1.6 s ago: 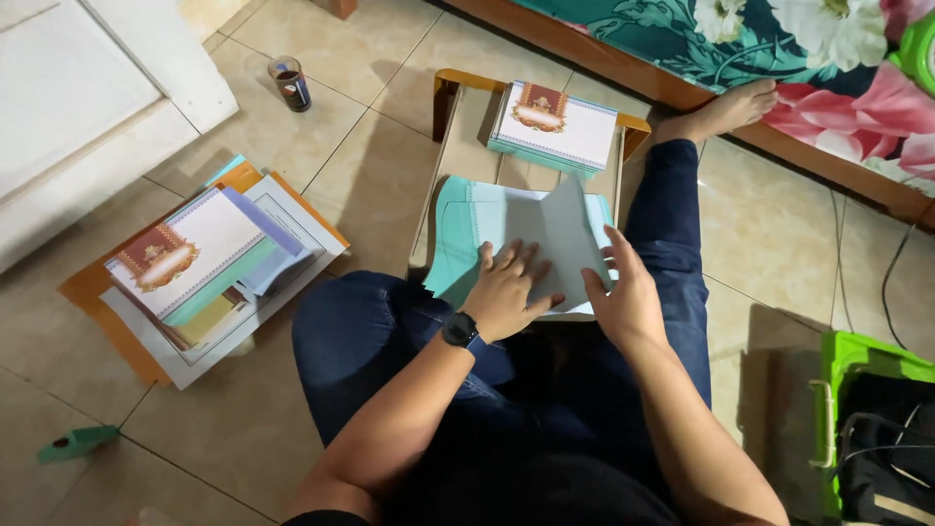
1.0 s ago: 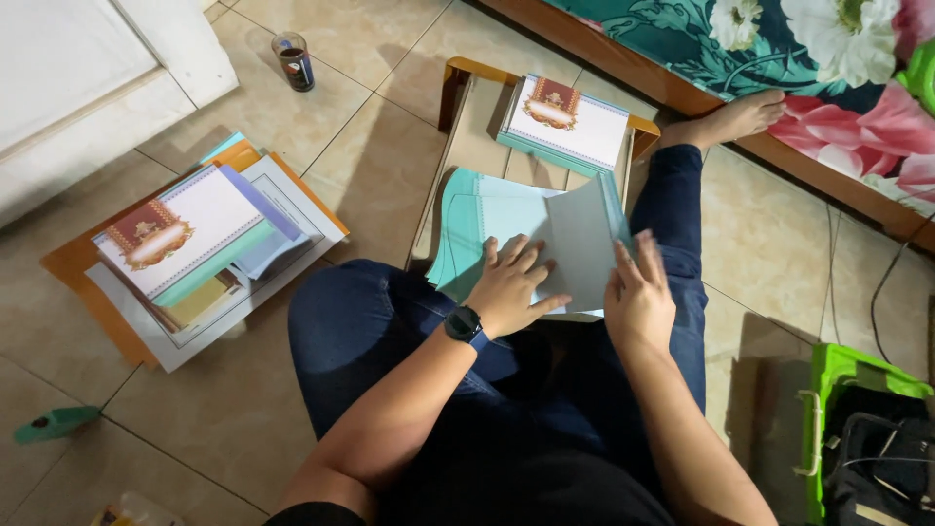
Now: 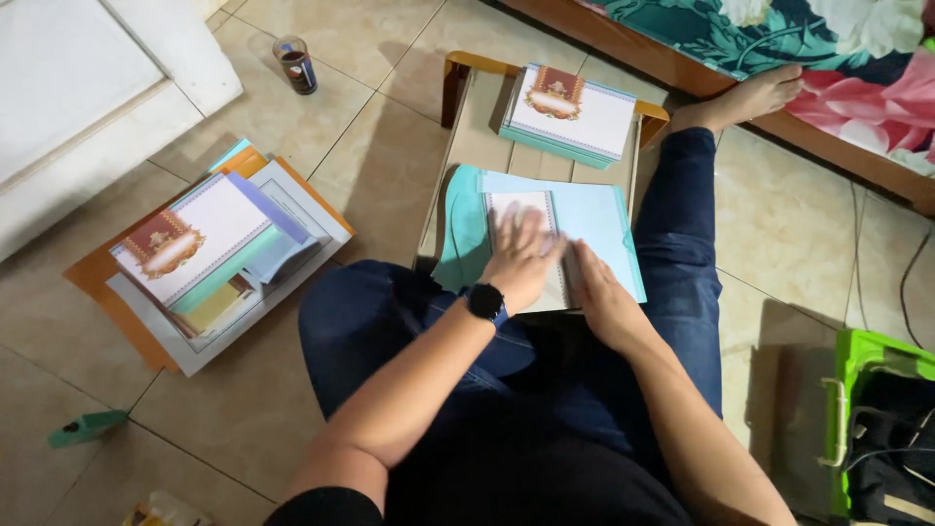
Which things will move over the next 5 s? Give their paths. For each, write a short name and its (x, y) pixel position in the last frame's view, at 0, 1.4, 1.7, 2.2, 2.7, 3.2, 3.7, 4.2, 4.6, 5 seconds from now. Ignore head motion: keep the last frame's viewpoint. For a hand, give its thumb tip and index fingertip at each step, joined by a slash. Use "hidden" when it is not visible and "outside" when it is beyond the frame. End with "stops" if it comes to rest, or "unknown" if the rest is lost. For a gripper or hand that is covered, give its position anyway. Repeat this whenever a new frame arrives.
teal and white invitation card: (520, 248) (522, 240) (526, 245) (520, 242) (526, 238) (509, 243) (516, 245) (590, 213) (585, 116) (578, 119)
teal and white invitation card: hidden hidden hidden hidden hidden hidden hidden (561, 277) (561, 277) (544, 240)
left hand: (547, 268)/(561, 237) (536, 254)/(566, 240) (537, 254)/(567, 249) (536, 250)/(569, 225) (514, 258)/(521, 238) (534, 242)/(530, 206) (576, 311)/(563, 259) (542, 198)/(559, 163) (576, 260)/(569, 205) (569, 280)/(561, 238)
right hand: (582, 290)/(581, 241) (570, 242)/(587, 206) (578, 256)/(580, 234) (561, 282)/(579, 249) (601, 247)/(592, 235) (547, 238)/(539, 215) (585, 259)/(581, 226) (652, 195)/(641, 163) (626, 107)/(663, 82) (615, 259)/(633, 238)

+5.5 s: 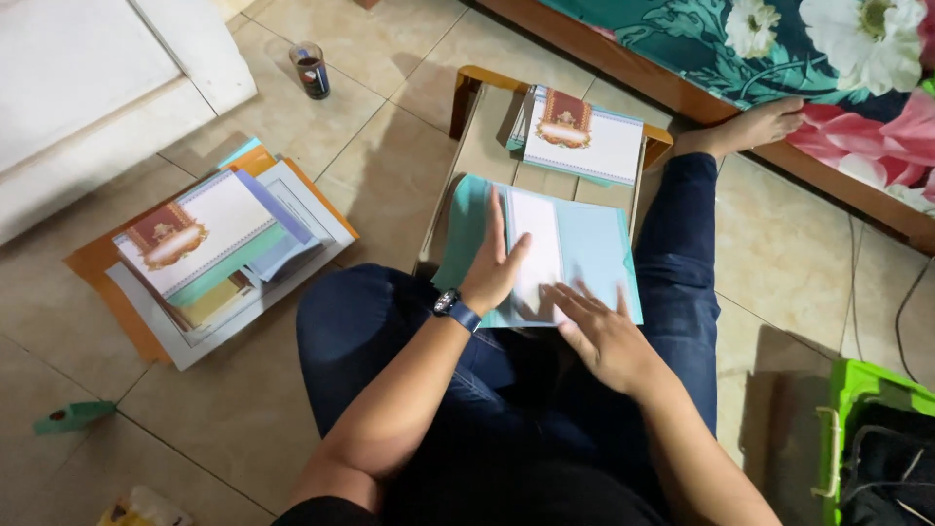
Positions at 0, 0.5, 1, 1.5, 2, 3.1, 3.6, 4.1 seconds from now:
teal and white invitation card: (526, 256) (520, 252) (535, 240) (536, 259) (547, 258) (589, 225) (587, 129) (580, 129)
left hand: (528, 234)/(494, 183) (550, 273)/(550, 241) (536, 194)/(530, 194) (541, 271)/(556, 239) (563, 269)/(582, 264) (550, 240)/(559, 225) (558, 136)/(544, 107) (573, 284)/(569, 245)
right hand: (559, 325)/(545, 291) (566, 253)/(553, 232) (634, 232)/(618, 219) (554, 289)/(558, 262) (614, 267)/(615, 247) (679, 203)/(645, 183) (605, 143)/(644, 120) (616, 280)/(641, 257)

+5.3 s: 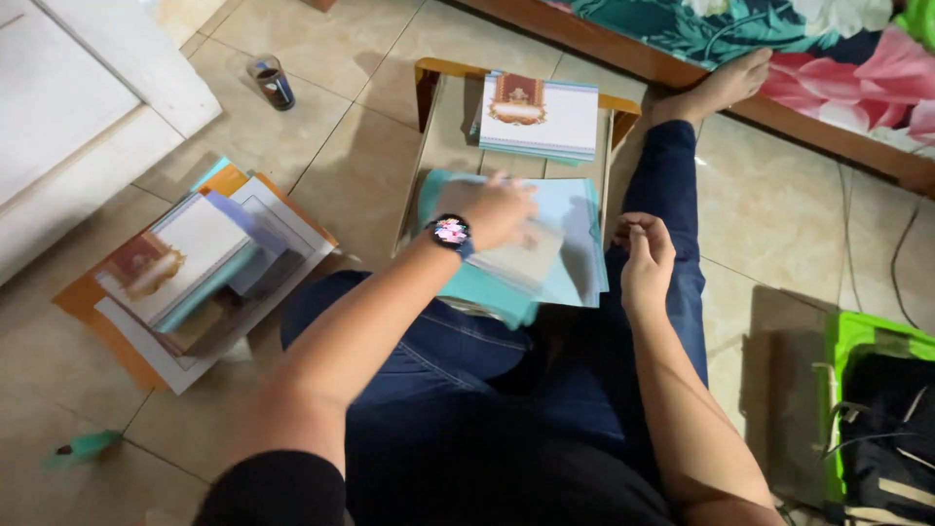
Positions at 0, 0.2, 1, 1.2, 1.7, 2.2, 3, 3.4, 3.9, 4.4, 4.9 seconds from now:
teal and white invitation card: (500, 266) (511, 222) (510, 248) (513, 249) (501, 252) (499, 250) (544, 120) stops
teal and white invitation card: hidden hidden hidden hidden hidden hidden (519, 246) (516, 234) (528, 237) (486, 228) (491, 234)
left hand: (528, 239)/(537, 215) (478, 193)/(460, 181) (514, 264)/(541, 260) (503, 259)/(532, 257) (516, 271)/(520, 220) (537, 309)/(533, 274) (508, 126)/(494, 101) (542, 269)/(547, 266) (510, 266)/(520, 254) (523, 269)/(516, 254) (492, 275)/(546, 221)
right hand: (637, 227)/(624, 218) (557, 243)/(573, 210) (572, 243)/(574, 228) (575, 248)/(573, 238) (544, 240)/(536, 229) (524, 234)/(516, 202) (555, 129)/(596, 100) (578, 269)/(607, 235) (545, 283)/(566, 243) (528, 269)/(524, 255) (553, 263)/(544, 221)

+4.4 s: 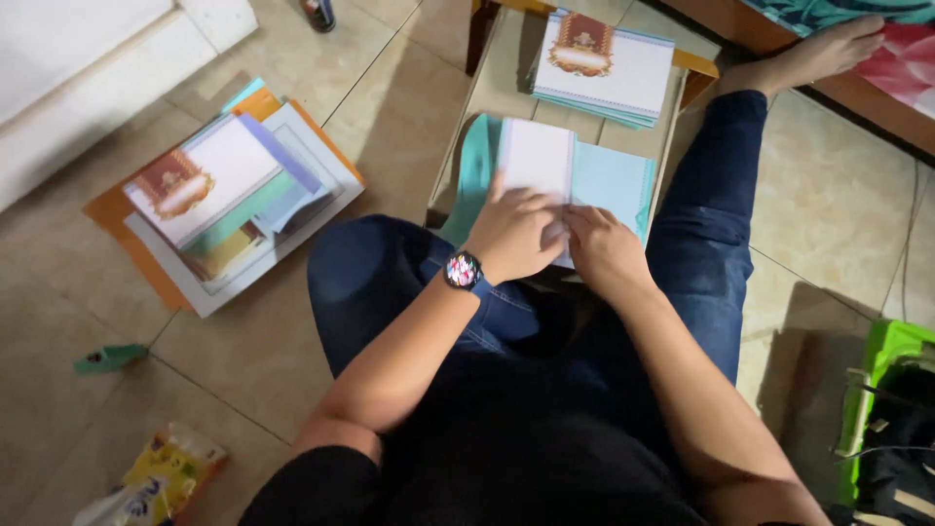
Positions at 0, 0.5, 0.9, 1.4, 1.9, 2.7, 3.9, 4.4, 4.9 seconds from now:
teal and white invitation card: (529, 187) (533, 194) (522, 212) (550, 199) (543, 195) (540, 195) (609, 71) (613, 63) (613, 63)
left hand: (568, 236)/(561, 219) (530, 238)/(596, 187) (561, 163)/(545, 147) (563, 218)/(591, 208) (552, 190)/(566, 191) (578, 252)/(595, 198) (570, 80)/(553, 36) (558, 261)/(584, 228) (586, 250)/(586, 225)
right hand: (570, 236)/(566, 221) (599, 233)/(596, 187) (647, 215)/(646, 194) (596, 223)/(606, 199) (572, 233)/(568, 232) (594, 247)/(602, 205) (657, 91)/(701, 68) (660, 239)/(676, 223) (684, 220)/(674, 207)

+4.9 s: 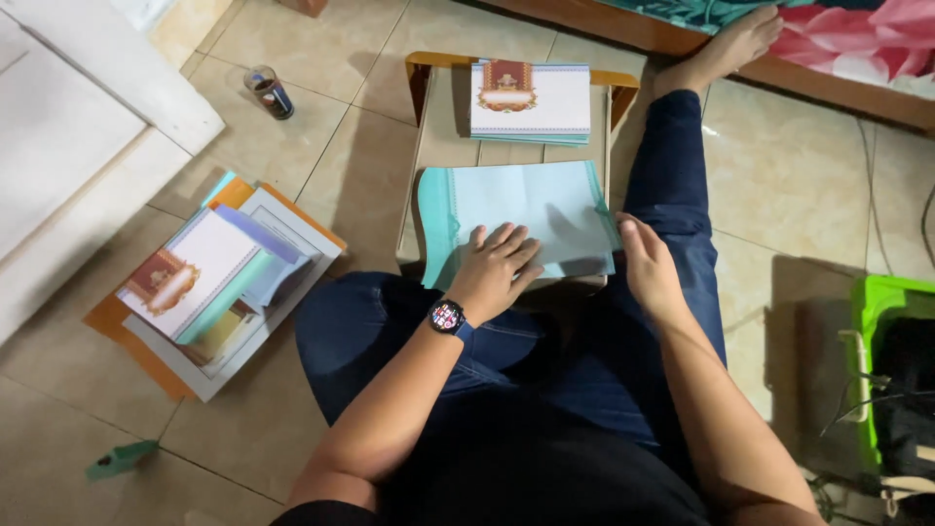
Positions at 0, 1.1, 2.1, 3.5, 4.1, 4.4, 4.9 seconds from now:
teal and white invitation card: (519, 222) (487, 224) (487, 150) (517, 187) (515, 206) (513, 211) (511, 201)
small folding lap table: (510, 159) (510, 159) (516, 110) (526, 124) stops
left hand: (541, 267)/(539, 244) (510, 293)/(548, 226) (552, 209)/(559, 162) (537, 203)/(553, 163) (538, 218)/(533, 149) (540, 213)/(522, 142) (512, 165)/(498, 155)
right hand: (626, 223)/(618, 211) (552, 328)/(548, 246) (577, 199)/(561, 156) (642, 98)/(640, 100) (656, 94)/(640, 93) (644, 102)/(630, 101) (647, 99)/(631, 99)

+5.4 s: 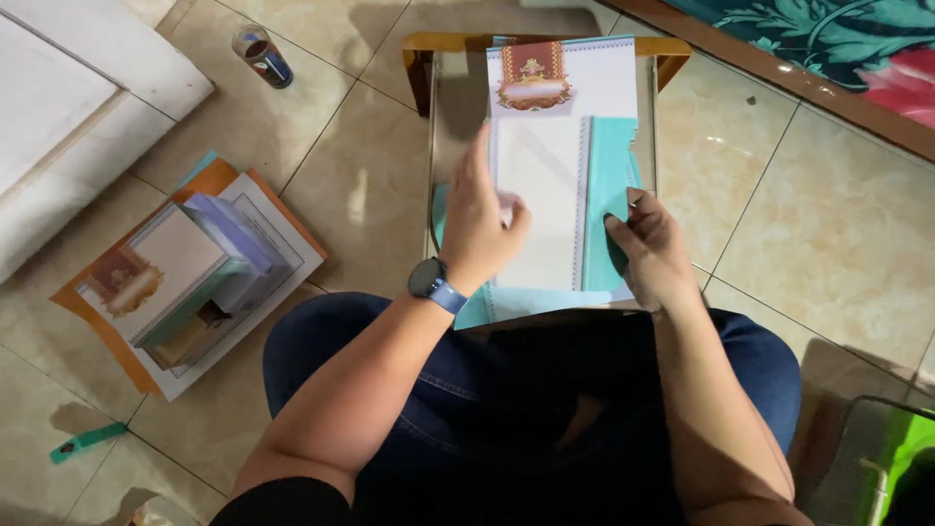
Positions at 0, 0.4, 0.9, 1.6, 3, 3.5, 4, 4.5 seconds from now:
teal and white invitation card: (558, 205) (533, 239) (526, 242) (537, 239) (537, 236) (527, 237) (529, 239) (534, 266)
left hand: (510, 205)/(487, 126) (548, 241)/(546, 199) (537, 223)/(534, 208) (545, 239)/(574, 237) (538, 217)/(545, 227) (542, 218)/(556, 216) (539, 216)/(539, 176) (576, 321)/(585, 294)
right hand: (608, 219)/(611, 197) (578, 242)/(586, 218) (550, 222)/(548, 182) (609, 222)/(596, 211) (609, 220)/(588, 221) (574, 236)/(559, 240) (571, 238)/(539, 197) (631, 211)/(617, 212)

